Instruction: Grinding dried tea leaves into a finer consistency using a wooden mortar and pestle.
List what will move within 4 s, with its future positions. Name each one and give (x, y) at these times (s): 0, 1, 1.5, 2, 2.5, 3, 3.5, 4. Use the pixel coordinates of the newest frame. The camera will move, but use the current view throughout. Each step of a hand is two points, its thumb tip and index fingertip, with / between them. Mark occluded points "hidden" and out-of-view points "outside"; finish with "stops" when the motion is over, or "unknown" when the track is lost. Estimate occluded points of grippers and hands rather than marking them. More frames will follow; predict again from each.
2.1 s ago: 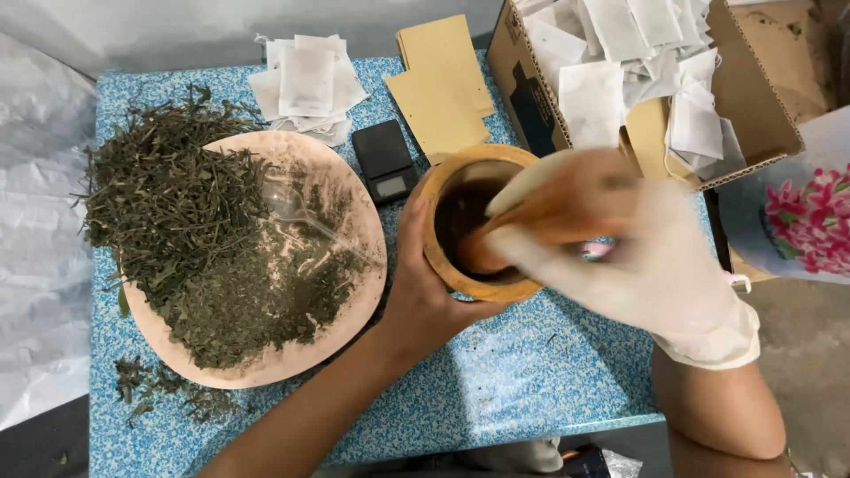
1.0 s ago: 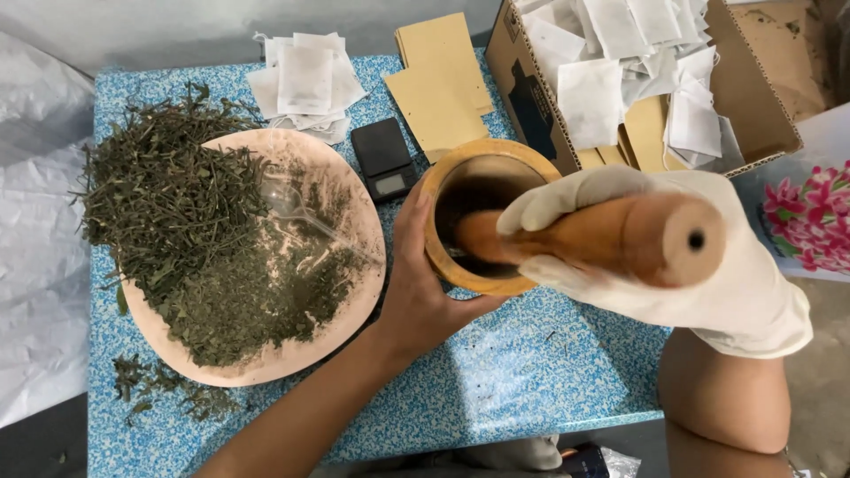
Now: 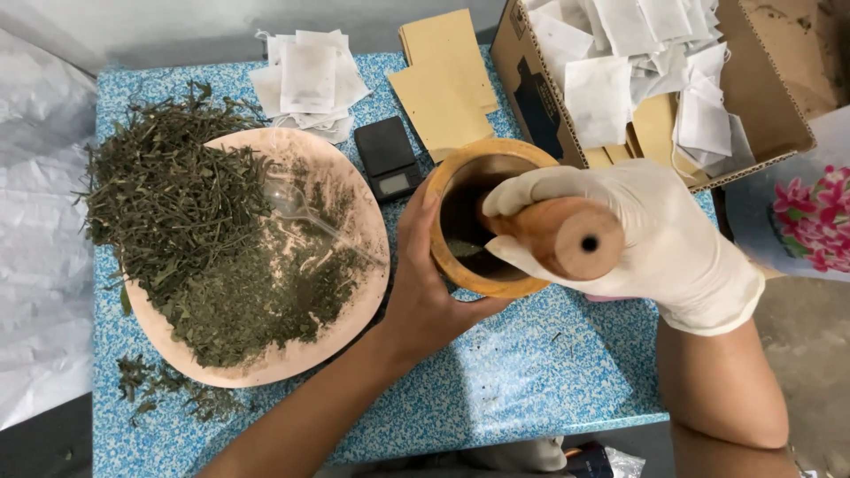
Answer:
wooden pestle: (547, 231) (566, 228) (545, 212) (548, 238) (569, 228) (571, 206) (552, 231) (584, 229)
right hand: (501, 259)/(504, 201) (510, 224)/(526, 187) (486, 242)/(495, 188) (506, 287)/(504, 207) (510, 256)/(521, 215) (503, 221)/(533, 190) (498, 266)/(490, 208) (519, 257)/(526, 222)

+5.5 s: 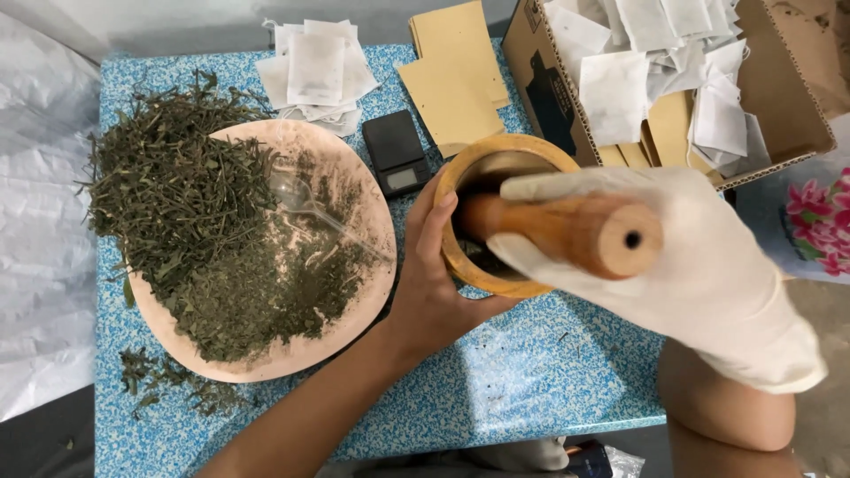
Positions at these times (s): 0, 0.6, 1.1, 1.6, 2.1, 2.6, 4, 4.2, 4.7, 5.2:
wooden pestle: (566, 230) (603, 195) (583, 180) (564, 192) (564, 187) (593, 173) (558, 207) (570, 185) (560, 169) (539, 190)
right hand: (515, 268)/(520, 196) (535, 202)/(572, 194) (503, 201)/(530, 161) (496, 197)/(519, 170) (506, 195)/(525, 191) (528, 171)/(544, 161) (500, 252)/(493, 187) (506, 222)/(522, 180) (518, 197)/(566, 222) (514, 237)/(505, 197)

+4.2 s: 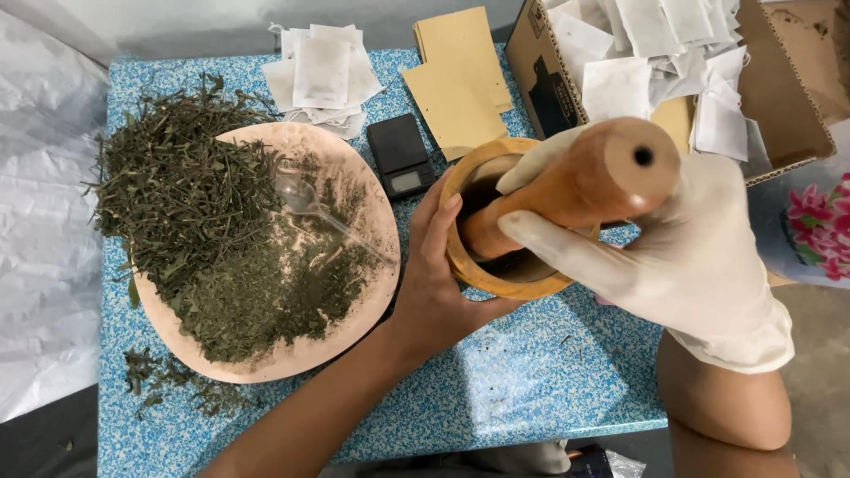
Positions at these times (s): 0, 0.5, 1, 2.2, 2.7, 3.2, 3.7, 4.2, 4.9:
wooden pestle: (574, 189) (564, 173) (543, 194) (594, 212) (606, 194) (579, 220) (605, 204) (581, 205) (602, 192)
right hand: (511, 225)/(526, 184) (522, 201)/(569, 226) (518, 239)/(509, 200) (532, 244)/(534, 211) (539, 209)/(556, 169) (522, 241)/(520, 206) (546, 221)/(553, 190) (520, 229)/(523, 179) (550, 180)/(560, 184)

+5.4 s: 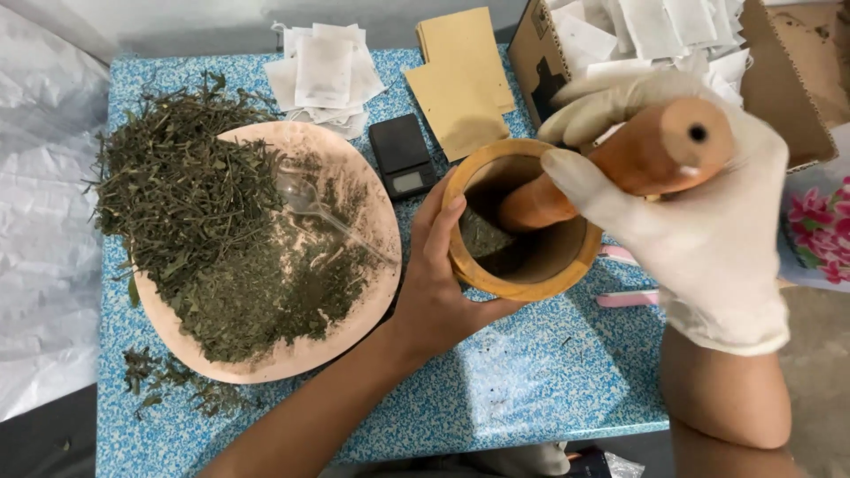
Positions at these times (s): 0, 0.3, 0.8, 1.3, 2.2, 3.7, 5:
wooden pestle: (619, 162) (581, 188) (571, 197) (568, 203) (597, 208) (592, 217) (588, 197)
right hand: (547, 158)/(579, 133) (554, 144)/(572, 161) (583, 172)/(568, 185) (562, 209)/(581, 190) (589, 235)/(640, 234) (532, 232)/(535, 212) (515, 220)/(521, 177)

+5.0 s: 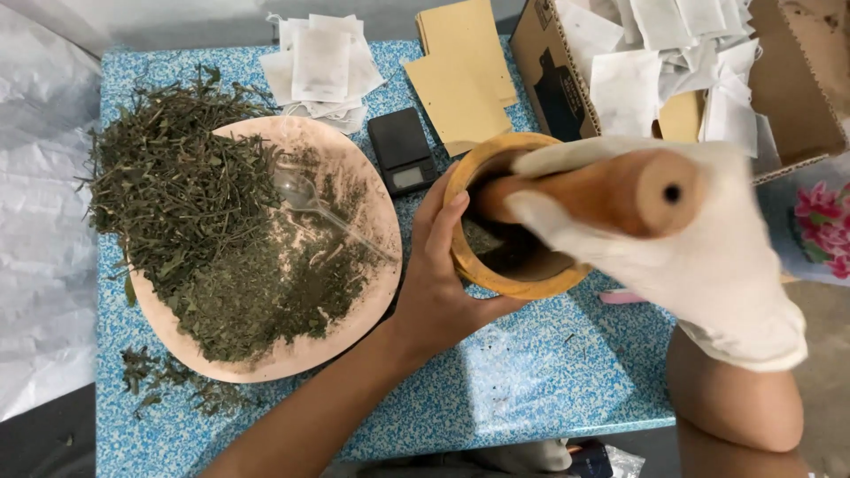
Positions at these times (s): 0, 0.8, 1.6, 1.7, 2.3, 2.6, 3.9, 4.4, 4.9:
wooden pestle: (598, 195) (591, 201) (609, 206) (611, 206) (609, 244) (597, 257) (600, 207) (604, 194) (575, 236)
right hand: (521, 219)/(526, 174) (527, 233)/(515, 195) (535, 230)/(542, 207) (538, 229)/(547, 178) (544, 288)/(533, 232) (535, 303)/(520, 225) (538, 213)/(543, 203) (536, 222)/(542, 178) (531, 298)/(526, 222)

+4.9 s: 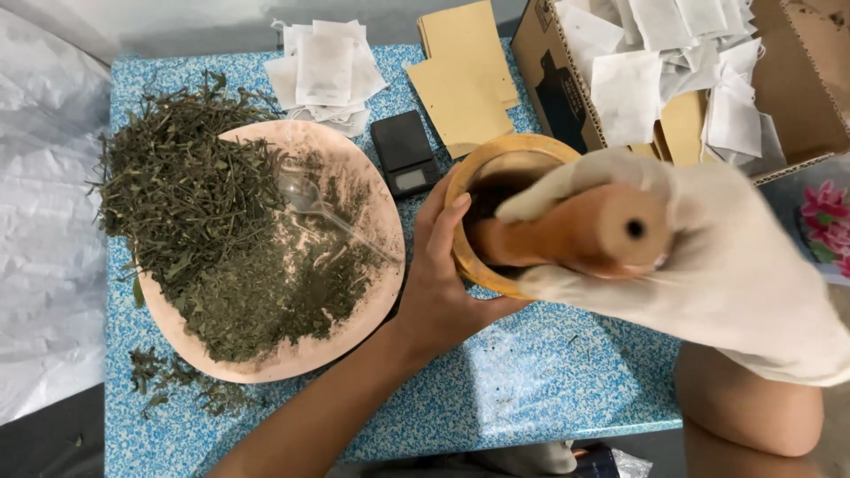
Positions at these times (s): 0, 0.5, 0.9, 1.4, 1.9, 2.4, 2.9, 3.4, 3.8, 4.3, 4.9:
wooden pestle: (571, 234) (593, 171) (580, 206) (602, 223) (596, 202) (605, 192) (616, 233) (591, 216) (589, 219) (602, 212) (610, 225)
right hand: (529, 296)/(523, 220) (545, 198)/(632, 99) (547, 238)/(587, 151) (556, 223)/(581, 197) (550, 203)/(598, 158) (577, 158)/(627, 128) (577, 202)/(598, 194) (558, 180)/(578, 165) (562, 178)/(585, 171) (576, 170)/(590, 166) (576, 181)/(603, 173)

